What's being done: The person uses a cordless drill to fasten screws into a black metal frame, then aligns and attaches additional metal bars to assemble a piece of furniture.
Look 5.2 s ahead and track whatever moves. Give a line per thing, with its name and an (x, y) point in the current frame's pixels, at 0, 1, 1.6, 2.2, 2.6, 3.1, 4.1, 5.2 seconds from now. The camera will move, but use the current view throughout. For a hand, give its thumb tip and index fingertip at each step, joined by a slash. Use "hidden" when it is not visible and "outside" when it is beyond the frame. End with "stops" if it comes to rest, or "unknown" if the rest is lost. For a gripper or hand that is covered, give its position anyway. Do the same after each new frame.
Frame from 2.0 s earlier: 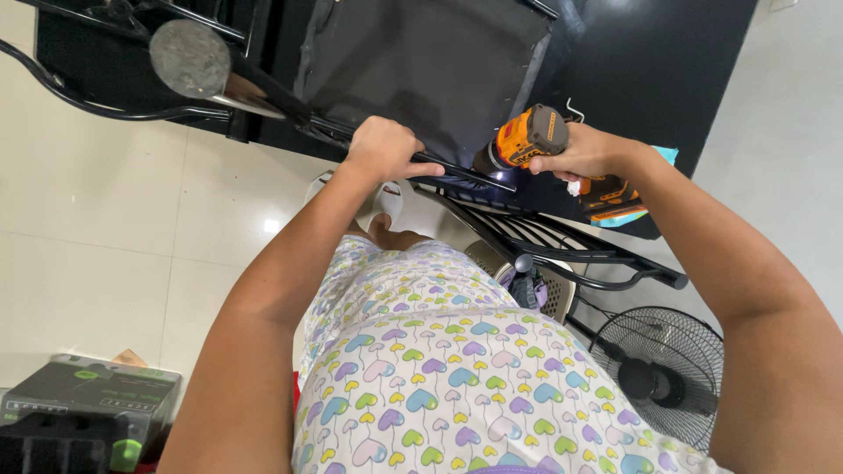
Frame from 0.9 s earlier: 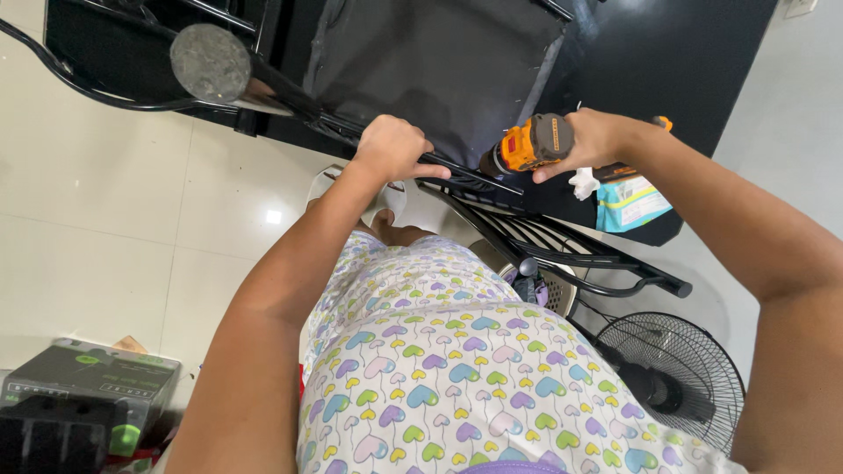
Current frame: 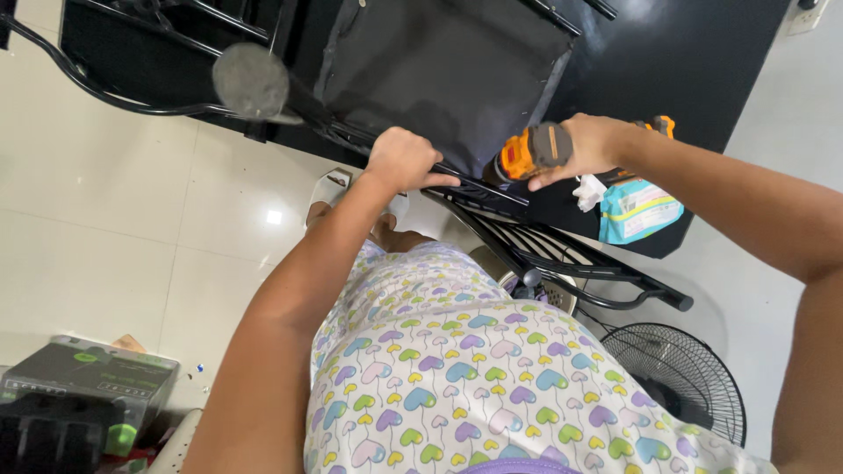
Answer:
orange and black cordless drill: (548, 150) (560, 156) (583, 149) (693, 158) (671, 135) (652, 138) (637, 138) (702, 137)
black chair seat with metal legs: (441, 79) (436, 79) (443, 68) (447, 63) (446, 62) (445, 69) (445, 69) (433, 67)
left hand: (456, 186)/(425, 170) (457, 185)/(424, 169) (454, 186)/(427, 165) (444, 177)/(426, 160) (448, 179)/(427, 156) (446, 180)/(424, 154) (445, 183)/(424, 157) (320, 137)/(315, 114)
right hand: (536, 190)/(555, 167) (539, 193)/(547, 165) (547, 180)/(567, 178) (629, 164)/(629, 171) (623, 155)/(668, 127) (611, 156)/(648, 132) (594, 156)/(637, 138) (377, 169)/(401, 117)

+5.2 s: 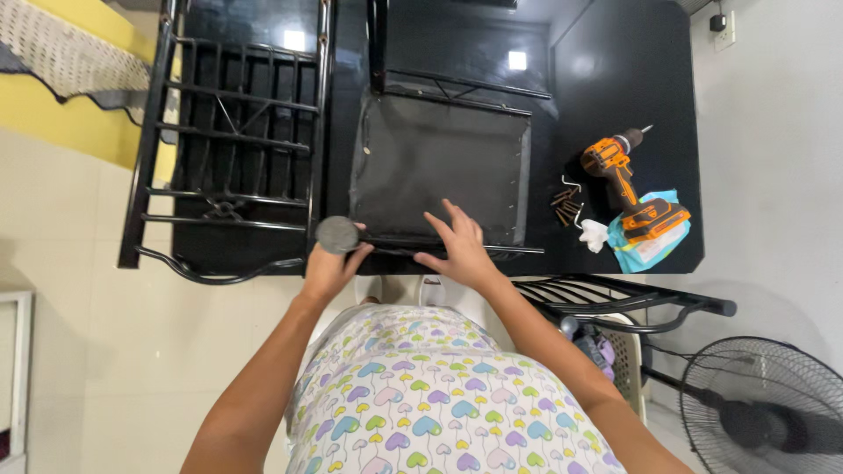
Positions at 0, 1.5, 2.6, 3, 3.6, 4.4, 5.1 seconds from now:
black chair seat with metal legs: (441, 169) (491, 113) (538, 70) (508, 76) (522, 85) stops
black metal side brace with V-shaped struts: (237, 116) (237, 116) (237, 116) (237, 116) (226, 129) (379, 194) (419, 195)
left hand: (368, 249)/(361, 232) (277, 152)/(214, 125) (343, 221)/(318, 224) (300, 178)/(296, 179) (268, 160)/(272, 154) (332, 209)/(343, 195) (366, 186)/(323, 152)
right hand: (418, 259)/(426, 214) (423, 41)/(444, 42) (402, 154)/(412, 133) (380, 140)/(392, 110) (388, 144)/(386, 87) (402, 211)/(418, 172) (480, 219)/(482, 201)

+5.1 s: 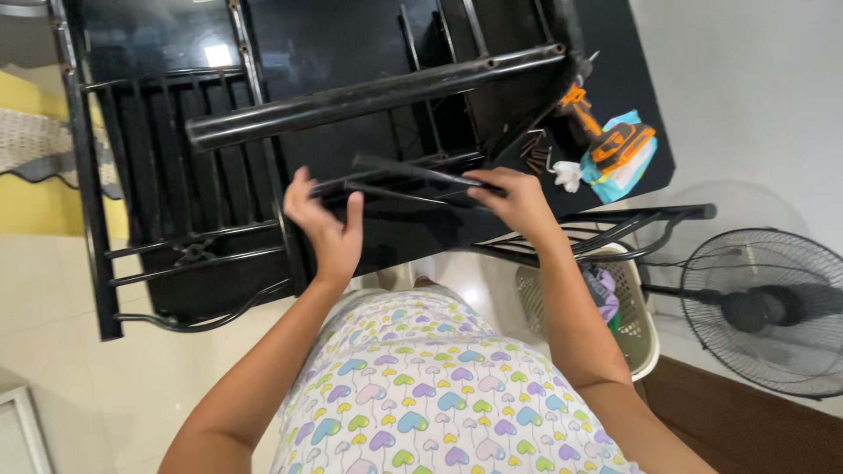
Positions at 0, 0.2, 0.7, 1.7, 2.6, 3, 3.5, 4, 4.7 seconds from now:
black chair seat with metal legs: (507, 53) (507, 53) (507, 53) (507, 53) (507, 53) (453, 48) (452, 42) (459, 19) (473, 17)
black metal side brace with V-shaped struts: (408, 184) (449, 200) (474, 182) (438, 135) (437, 137) (437, 141) (437, 143) (441, 133) (467, 130)
left hand: (354, 192)/(301, 169) (420, 230)/(421, 187) (432, 211)/(443, 196) (431, 152)/(440, 131) (437, 148)/(444, 134) (437, 149)/(444, 139) (441, 149)/(437, 119) (445, 135)/(428, 85) (460, 132)/(445, 83)
right hand: (475, 195)/(472, 176) (465, 207)/(460, 198) (504, 184)/(541, 133) (469, 135)/(475, 101) (483, 135)/(505, 45) (504, 124)/(483, 72) (477, 122)/(477, 87) (516, 139)/(481, 91) (522, 135)/(496, 103)

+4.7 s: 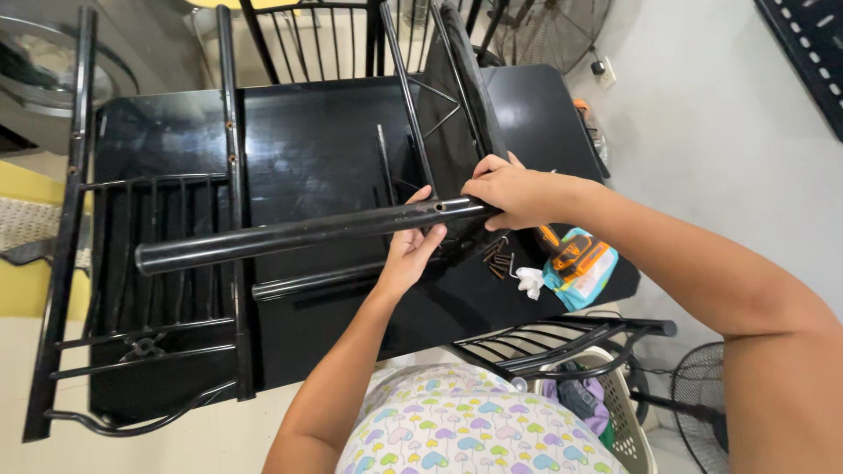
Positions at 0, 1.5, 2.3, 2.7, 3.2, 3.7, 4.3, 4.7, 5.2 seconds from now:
black metal side brace with V-shaped struts: (445, 234) (455, 237) (449, 234) (450, 232) (455, 217) (460, 212) (449, 215) (441, 218) (439, 240)
small dark screw: hidden hidden hidden hidden hidden hidden (494, 229) (516, 201) (500, 166)
left hand: (443, 228)/(430, 189) (466, 220)/(464, 209) (433, 205)/(446, 193) (447, 215)/(444, 196) (435, 210)/(434, 204) (436, 224)/(427, 207) (431, 234)/(421, 207) (427, 237)/(416, 209) (402, 277)/(392, 240)
right hand: (495, 232)/(472, 206) (476, 217)/(479, 189) (481, 221)/(473, 183) (476, 219)/(469, 181) (503, 231)/(518, 183) (492, 233)/(502, 232) (493, 228)/(498, 228) (517, 199)/(519, 199) (509, 160)/(516, 153)

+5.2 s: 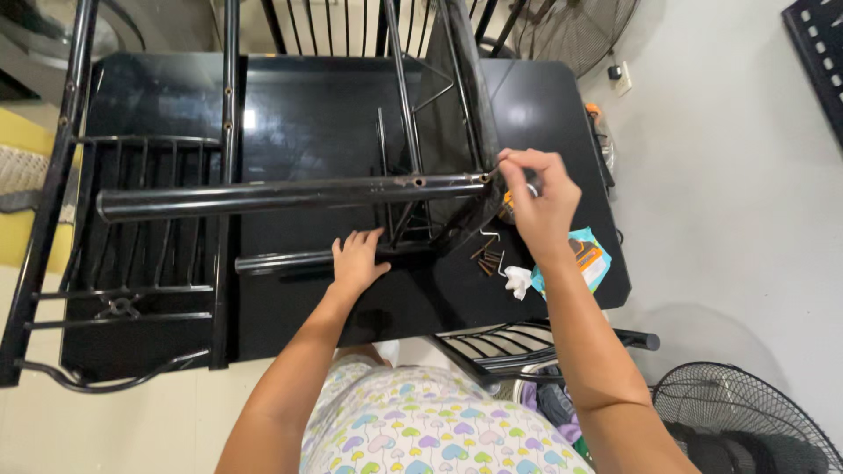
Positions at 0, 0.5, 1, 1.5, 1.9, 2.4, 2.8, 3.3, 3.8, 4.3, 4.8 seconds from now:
black chair seat with metal legs: (448, 138) (452, 133) (458, 168) (439, 237) (452, 242) (449, 241) (455, 231) (456, 227) (464, 223) (458, 220) (475, 219)
black metal side brace with V-shaped struts: (419, 221) (419, 221) (419, 221) (419, 221) (419, 221) (419, 221) (409, 251) (411, 245) (411, 241) (409, 243) (401, 233)
small dark screw: (495, 167) (484, 169) (507, 112) (488, 85) hidden hidden hidden hidden hidden hidden hidden
left hand: (386, 266)/(379, 227) (380, 259)/(384, 236) (366, 284)/(366, 261) (354, 358)/(353, 331) (355, 387)/(357, 346) (446, 194)/(429, 183) (491, 140)/(484, 122) (493, 144)/(482, 120) (439, 177)/(421, 129) (411, 161)/(381, 136) (399, 151)/(378, 130)
right hand: (505, 162)/(513, 156) (490, 172)/(497, 167) (515, 114)/(520, 111) (498, 82)/(507, 82) (499, 84)/(505, 86) (494, 87)/(498, 92) (497, 86)/(502, 90) (499, 88)/(505, 94) (508, 87)/(515, 95) (507, 92)/(508, 96) (515, 98)/(521, 103)

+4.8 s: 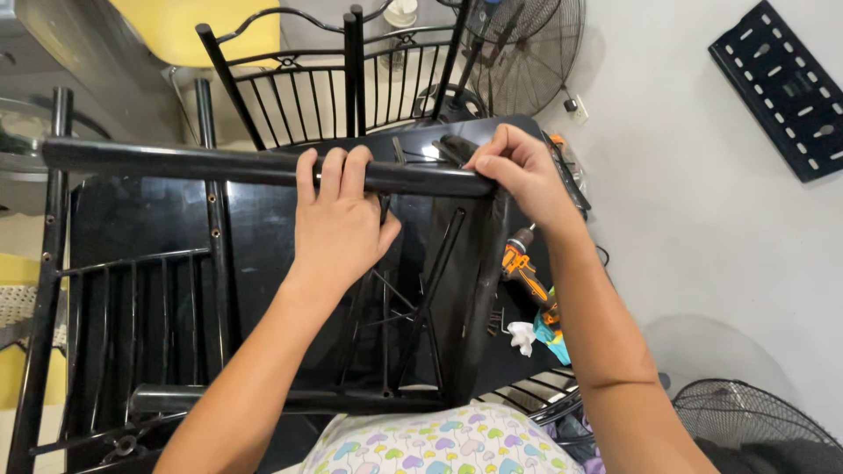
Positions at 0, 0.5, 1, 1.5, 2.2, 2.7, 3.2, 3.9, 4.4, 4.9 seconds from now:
black metal side brace with V-shaped struts: (402, 292) (397, 297) (401, 300) (374, 304) (396, 288) (400, 286) (409, 287) stops
left hand: (390, 219)/(368, 205) (388, 215)/(366, 205) (393, 217)/(374, 208) (355, 193)/(358, 214) (405, 176)/(404, 192) (412, 177)/(410, 188) (411, 180)/(415, 182) (412, 179)/(415, 195) (414, 181)/(417, 179) (412, 179)/(419, 179)
right hand: (482, 160)/(488, 163) (483, 164)/(480, 160) (479, 191)/(463, 169) (478, 177)/(488, 155) (477, 163)/(489, 146) (476, 165)/(486, 148) (474, 167)/(482, 150) (472, 165)/(482, 149) (474, 164)/(483, 149) (472, 166)/(476, 145)

